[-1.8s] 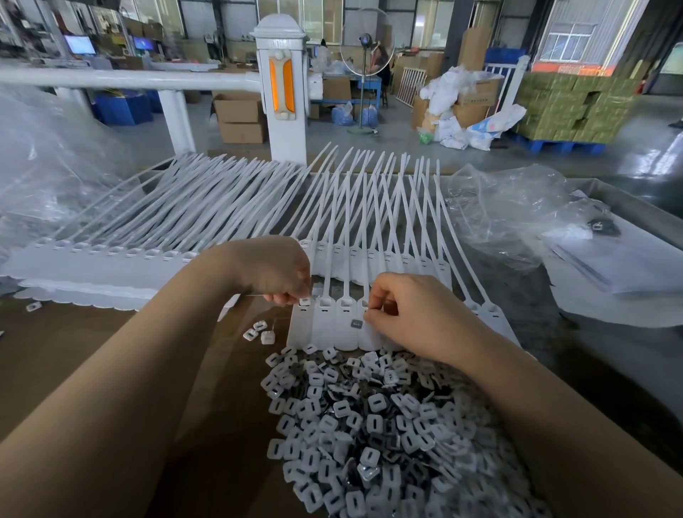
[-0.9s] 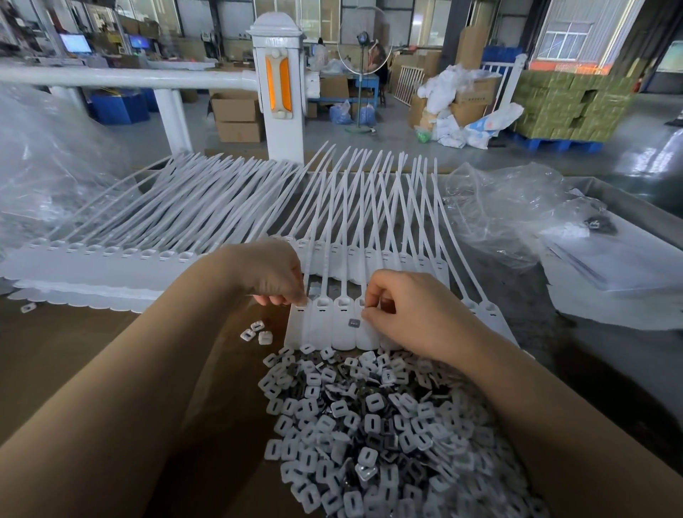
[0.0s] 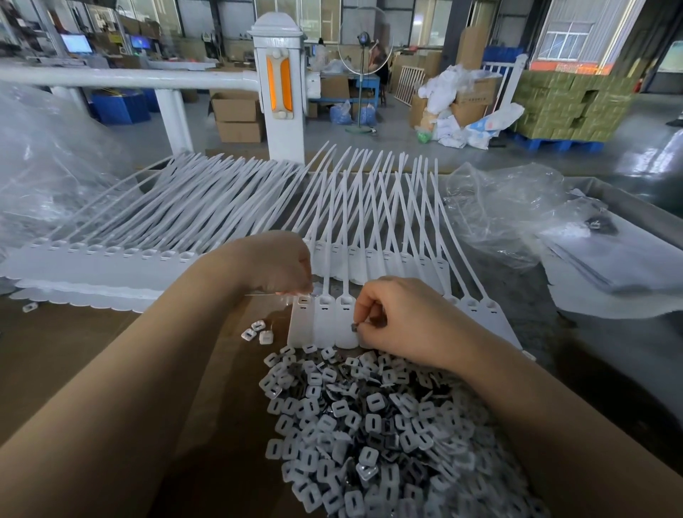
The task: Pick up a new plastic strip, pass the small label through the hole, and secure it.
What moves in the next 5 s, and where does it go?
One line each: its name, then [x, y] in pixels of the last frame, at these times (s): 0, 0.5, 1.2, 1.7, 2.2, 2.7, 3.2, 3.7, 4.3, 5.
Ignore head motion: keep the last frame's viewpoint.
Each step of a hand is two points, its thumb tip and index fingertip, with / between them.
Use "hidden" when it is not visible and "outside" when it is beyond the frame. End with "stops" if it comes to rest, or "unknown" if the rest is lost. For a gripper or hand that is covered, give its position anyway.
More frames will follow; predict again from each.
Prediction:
small square metal clip: [354, 327] hidden hidden [353, 289] [359, 286] [355, 283] [325, 300] hidden hidden hidden
left hand: [315, 284]/[308, 287] [342, 313]/[337, 314] [347, 302]/[337, 311] [345, 302]/[345, 289] [357, 290]/[358, 288] [351, 275]/[354, 282] [329, 285]/[322, 294] [330, 291]/[323, 297] [332, 293]/[316, 297] [331, 295]/[317, 299]
right hand: [357, 327]/[353, 323] [329, 358]/[330, 346] [331, 332]/[331, 336] [363, 287]/[358, 280] [368, 283]/[361, 279] [361, 279]/[357, 284] [356, 290]/[352, 293] [356, 291]/[352, 292] [353, 292]/[350, 293] [333, 338]/[314, 330]

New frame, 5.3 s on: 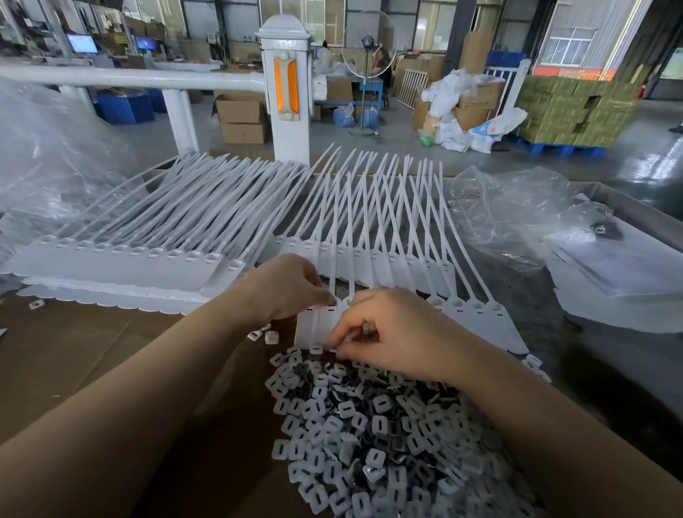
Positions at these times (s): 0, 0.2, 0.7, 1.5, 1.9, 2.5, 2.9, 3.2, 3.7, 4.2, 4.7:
small white plastic cap: [332, 347] [346, 310] [360, 292] [330, 298] [331, 302] [331, 301] hidden hidden hidden [330, 303] hidden
left hand: [337, 296]/[322, 299] [345, 280]/[338, 286] [365, 281]/[362, 291] [336, 290]/[325, 298] [335, 288]/[329, 300] [332, 288]/[323, 298] [337, 284]/[329, 290] [340, 285]/[337, 286] [342, 288]/[337, 289] [335, 289]/[334, 299] [339, 304]/[329, 293]
right hand: [332, 352]/[323, 344] [344, 307]/[340, 308] [367, 282]/[362, 284] [365, 286]/[365, 287] [366, 286]/[365, 286] [364, 287]/[363, 288] [365, 287]/[363, 288] [365, 286]/[363, 287] [364, 288]/[362, 288] [364, 287]/[362, 288] [365, 297]/[359, 295]

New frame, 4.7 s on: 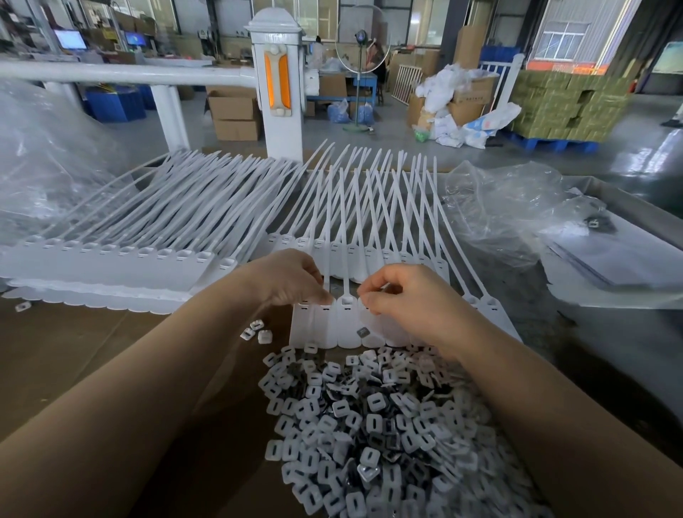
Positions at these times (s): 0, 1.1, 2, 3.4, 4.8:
small square metal clip: [363, 332] [360, 340] [356, 320] hidden [348, 301]
left hand: [334, 302]/[323, 292] [343, 284]/[339, 283] [362, 313]/[362, 315] [354, 290]/[339, 300] [362, 293]/[358, 285]
right hand: [359, 294]/[354, 293] [361, 344]/[358, 340] [356, 318]/[355, 300] [364, 289]/[370, 291] [366, 276]/[362, 286]

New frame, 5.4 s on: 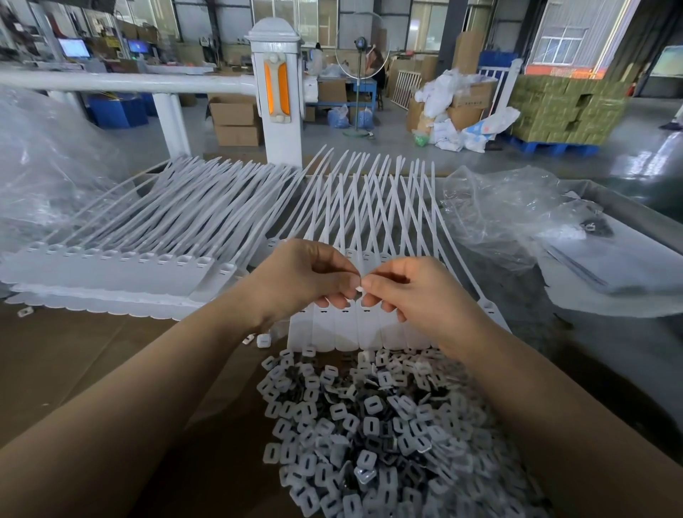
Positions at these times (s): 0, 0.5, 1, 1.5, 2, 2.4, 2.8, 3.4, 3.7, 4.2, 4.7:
small white plastic cap: [360, 288] [346, 298] [346, 301] hidden hidden hidden hidden hidden hidden hidden hidden
small square metal clip: hidden hidden hidden hidden hidden hidden [337, 380] [353, 313] [359, 283] [354, 295] hidden
left hand: [355, 282]/[357, 280] [345, 289]/[342, 292] [345, 294]/[339, 301] [350, 297]/[339, 300] [346, 297]/[342, 296] [350, 298]/[340, 297] [342, 304]/[334, 300] [355, 289]/[355, 290] [358, 278]/[357, 290] [353, 284]/[350, 298] [360, 290]/[348, 308]
right hand: [362, 277]/[360, 285] [361, 288]/[362, 293] [359, 290]/[360, 292] [359, 290]/[361, 291] [361, 288]/[360, 293] [335, 362]/[332, 354] [333, 383]/[328, 372] [362, 292]/[357, 289] [359, 292]/[360, 281] [375, 280]/[368, 282] [369, 283]/[365, 286]

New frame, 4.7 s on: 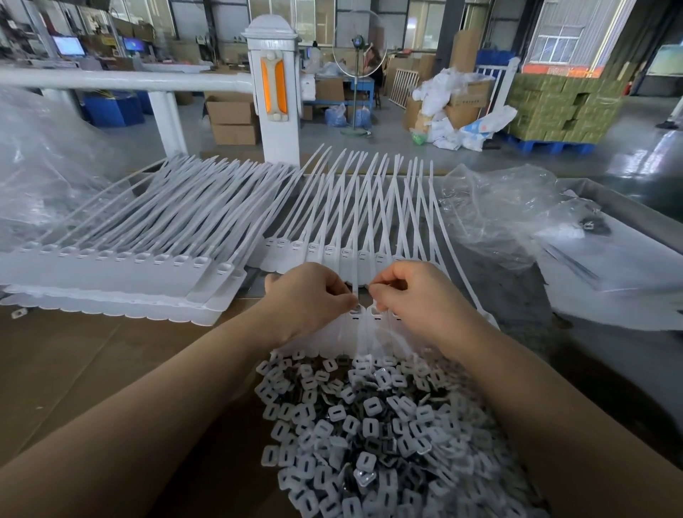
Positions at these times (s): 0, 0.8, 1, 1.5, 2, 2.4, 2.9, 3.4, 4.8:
small white plastic cap: hidden hidden hidden hidden [357, 357] [359, 359] [366, 292] [366, 292] [357, 308]
left hand: [359, 289]/[347, 307] [359, 293]/[343, 301] [361, 294]/[343, 303] [357, 287]/[344, 302] [360, 292]/[345, 300] [361, 294]/[346, 300] [361, 285]/[360, 292] [366, 288]/[365, 291] [361, 307]/[349, 302]
right hand: [368, 282]/[364, 285] [369, 280]/[365, 284] [369, 280]/[365, 283] [371, 277]/[366, 281] [357, 357]/[351, 351] [356, 356]/[352, 352] [367, 288]/[366, 292] [366, 283]/[364, 289] [364, 284]/[361, 289]

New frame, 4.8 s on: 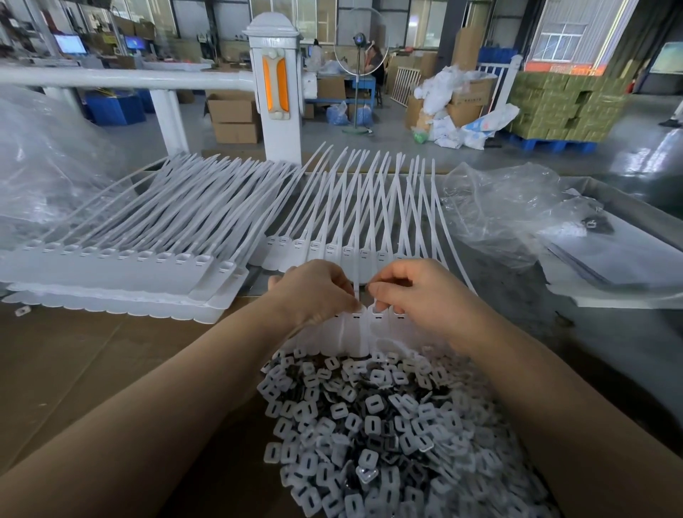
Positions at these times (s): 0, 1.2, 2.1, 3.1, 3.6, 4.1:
small square metal clip: hidden hidden [367, 325] [369, 289] [368, 309] [366, 314]
left hand: [363, 307]/[350, 302] [357, 302]/[343, 305] [359, 313]/[360, 313] [363, 296]/[363, 299] [354, 299]/[351, 300] [353, 310]/[354, 306]
right hand: [366, 284]/[363, 289] [350, 397]/[343, 388] [364, 321]/[360, 322] [373, 280]/[368, 286] [367, 296]/[372, 308] [363, 304]/[367, 311]

